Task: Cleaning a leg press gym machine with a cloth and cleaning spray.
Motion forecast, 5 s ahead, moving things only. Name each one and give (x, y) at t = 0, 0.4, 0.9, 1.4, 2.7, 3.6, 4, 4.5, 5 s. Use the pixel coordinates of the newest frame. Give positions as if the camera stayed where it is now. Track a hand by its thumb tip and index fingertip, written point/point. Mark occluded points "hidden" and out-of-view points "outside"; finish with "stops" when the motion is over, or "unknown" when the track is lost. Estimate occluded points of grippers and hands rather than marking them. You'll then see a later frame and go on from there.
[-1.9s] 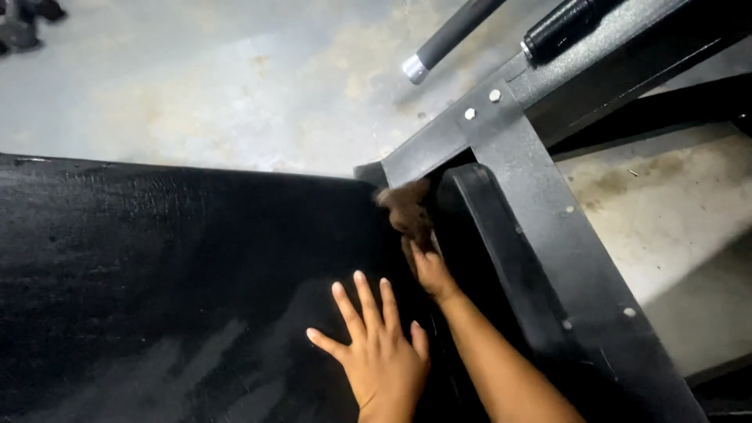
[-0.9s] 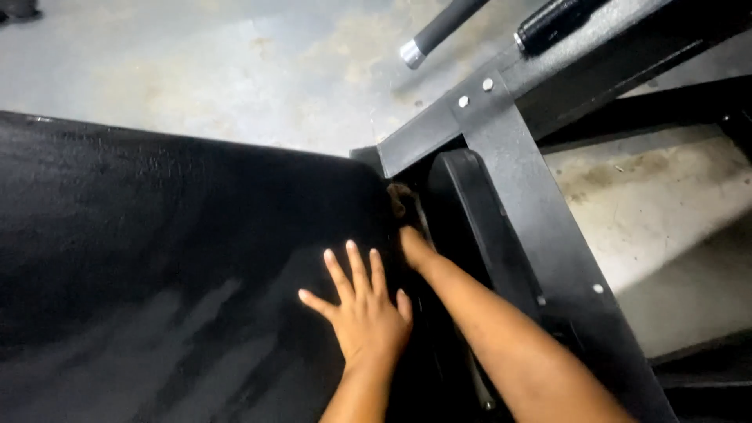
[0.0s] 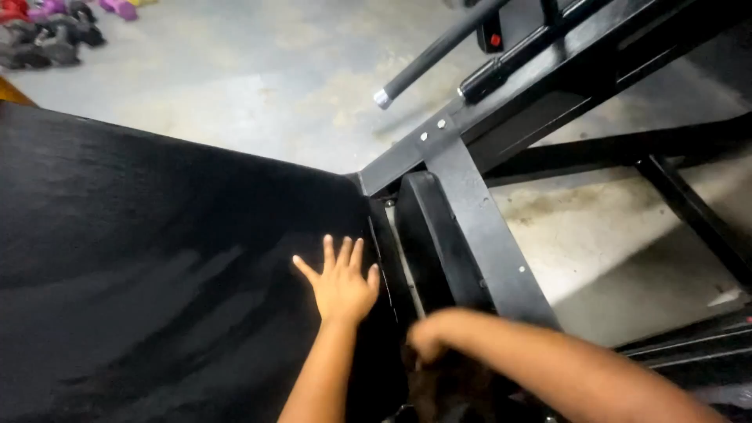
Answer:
brown cleaning cloth: (441, 378) (284, 364) (284, 206) (311, 287) (531, 212) (536, 222) (515, 213) (480, 236) (453, 165)
small black seat pad: (441, 258) (441, 258) (441, 258) (441, 258) (413, 270) (412, 272) (405, 269) (409, 263) (408, 255)
left hand: (373, 267)/(357, 239) (124, 276)/(146, 236) (142, 308)/(113, 268) (206, 307)/(174, 261) (471, 305)/(418, 266) (479, 319)/(437, 267) (467, 309)/(441, 252) (462, 304)/(439, 253) (456, 305)/(430, 248)
right hand: (424, 367)/(428, 357) outside/(232, 373) (272, 234)/(286, 195) (286, 337)/(299, 325) (519, 215)/(533, 208) (526, 204)/(530, 206) (503, 235)/(512, 213) (485, 270)/(471, 240) (445, 186)/(437, 165)

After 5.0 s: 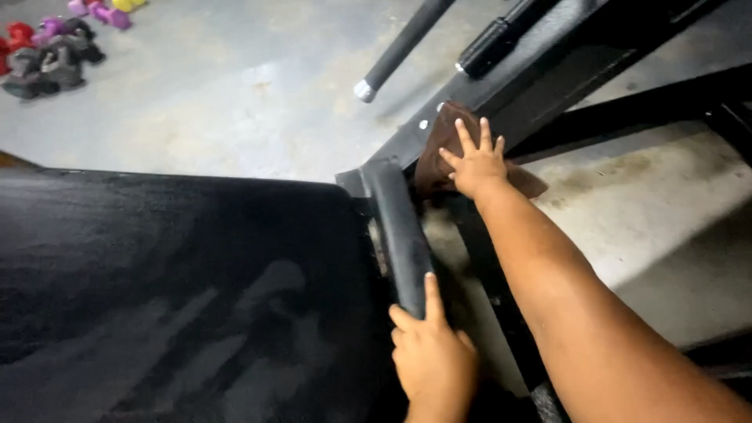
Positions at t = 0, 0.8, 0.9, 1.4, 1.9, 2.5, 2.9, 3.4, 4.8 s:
brown cleaning cloth: (458, 153) (541, 288) (559, 310) (544, 307) (539, 321) (569, 318) (578, 326) hidden outside
small black seat pad: (409, 264) (442, 284) (440, 281) (436, 286) (439, 283) (439, 276) stops
left hand: (455, 333)/(423, 268) (498, 341)/(460, 280) (500, 333)/(460, 280) (479, 320)/(438, 276) (445, 380)/(460, 371) (441, 366)/(460, 360) (461, 384)/(459, 393) outside outside
right hand: (451, 178)/(440, 154) (502, 336)/(487, 316) (505, 350)/(492, 326) (497, 313)/(517, 303) (478, 339)/(512, 296) (501, 300)/(520, 284) (553, 329)/(567, 303) unknown

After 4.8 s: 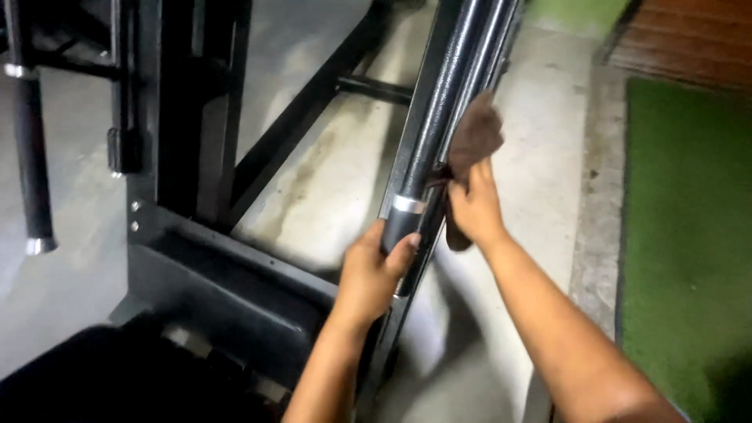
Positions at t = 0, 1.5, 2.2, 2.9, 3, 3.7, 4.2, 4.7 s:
brown cleaning cloth: (472, 153) outside outside outside outside (440, 62) (421, 98) outside
left hand: (412, 237)/(397, 237) (338, 169)/(352, 189) (345, 173)/(357, 195) (337, 186)/(349, 204) (331, 200)/(346, 216) (308, 280)/(315, 293) (287, 347)/(307, 347) (314, 364)/(336, 348)
right hand: (454, 180)/(464, 138) (445, 42)/(423, 33) (485, 62)/(454, 27) (484, 71)/(451, 35) (484, 72)/(448, 35) (453, 136)/(420, 113) (451, 157)/(406, 132) (475, 65)/(446, 19)

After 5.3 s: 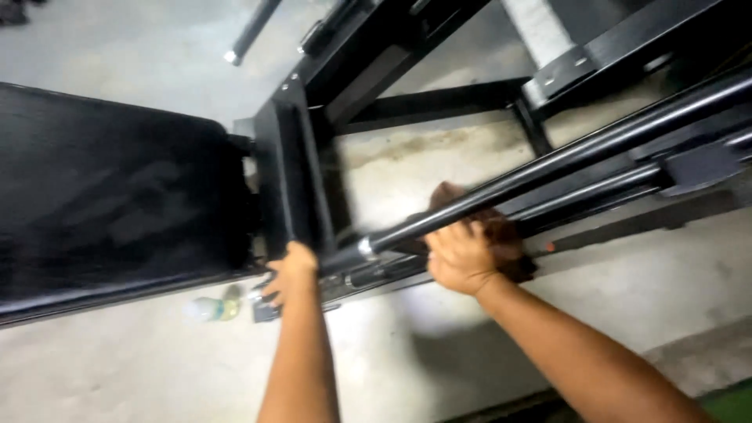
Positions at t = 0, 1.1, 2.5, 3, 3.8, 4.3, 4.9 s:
brown cleaning cloth: (482, 226) (367, 248) (300, 312) (257, 294) (334, 272) (363, 277) (349, 288)
left hand: (286, 245)/(261, 268) (270, 272)/(274, 271) (246, 274)/(257, 278) (250, 275)/(262, 277) (250, 272)/(262, 276) (301, 259)/(308, 267) (305, 256)/(311, 262)
right hand: (433, 254)/(430, 228) (339, 276)/(346, 252) (249, 304)/(250, 289) (254, 314)/(253, 301) (343, 305)/(328, 288) (318, 278)/(318, 263) (324, 306)/(325, 301)

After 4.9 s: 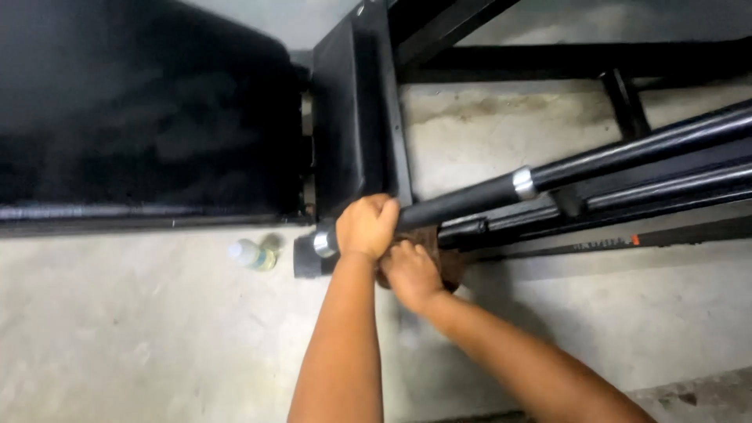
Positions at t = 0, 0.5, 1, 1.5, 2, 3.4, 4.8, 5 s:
brown cleaning cloth: (423, 253) (430, 227) (443, 207) (442, 243) (445, 226) (448, 217) (488, 192) (484, 192)
left hand: (392, 202)/(392, 211) (391, 205)/(392, 213) (376, 195)/(376, 188) (369, 192)/(320, 167) (364, 191)/(324, 163) (350, 188)/(307, 166) (356, 187)/(324, 163) (355, 188)/(326, 166)
right hand: (391, 270)/(391, 264) (413, 249)/(404, 220) (405, 211)/(409, 202) (400, 260)/(403, 246) (403, 214)/(399, 205) (402, 204)/(409, 192) (445, 229)/(451, 208) (446, 229)/(447, 213)

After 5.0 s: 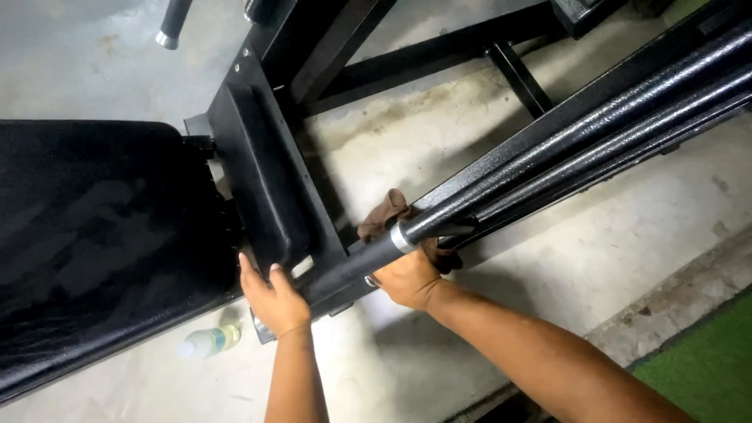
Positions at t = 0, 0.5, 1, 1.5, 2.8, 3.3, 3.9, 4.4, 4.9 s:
brown cleaning cloth: (397, 226) (428, 246) (534, 202) (492, 239) (486, 247) (483, 249) (560, 183) (469, 210) (395, 219)
left hand: (275, 266)/(241, 253) (297, 267)/(258, 284) (339, 205)/(332, 223) (344, 209)/(338, 226) (338, 210)/(334, 225) (337, 209)/(331, 221) (337, 212)/(333, 226) (334, 217)/(329, 231) (334, 220)/(335, 229)
right hand: (374, 272)/(371, 256) (419, 282)/(394, 269) (538, 246)/(517, 227) (490, 254)/(447, 241) (460, 266)/(460, 234) (461, 273)/(444, 241) (583, 143)/(591, 117) (449, 216)/(435, 208) (374, 222)/(360, 226)

